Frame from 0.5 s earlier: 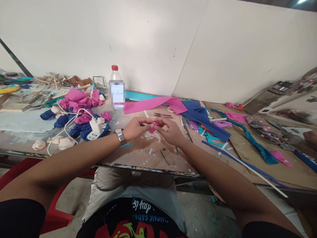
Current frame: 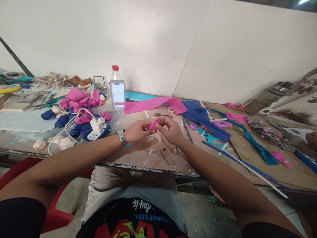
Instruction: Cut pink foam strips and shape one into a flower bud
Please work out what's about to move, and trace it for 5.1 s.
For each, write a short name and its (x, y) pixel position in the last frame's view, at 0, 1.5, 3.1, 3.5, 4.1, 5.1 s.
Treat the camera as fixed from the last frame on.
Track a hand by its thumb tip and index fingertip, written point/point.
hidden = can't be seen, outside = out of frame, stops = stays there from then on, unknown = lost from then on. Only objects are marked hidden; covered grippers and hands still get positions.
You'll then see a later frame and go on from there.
pink foam flower bud: (155, 125) (155, 126) (155, 123) (155, 122) (156, 121) (154, 118)
left hand: (158, 132)/(157, 131) (159, 134)/(158, 136) (156, 128)/(153, 132) (156, 127)/(154, 132) (156, 126)/(155, 131) (154, 125)/(155, 129)

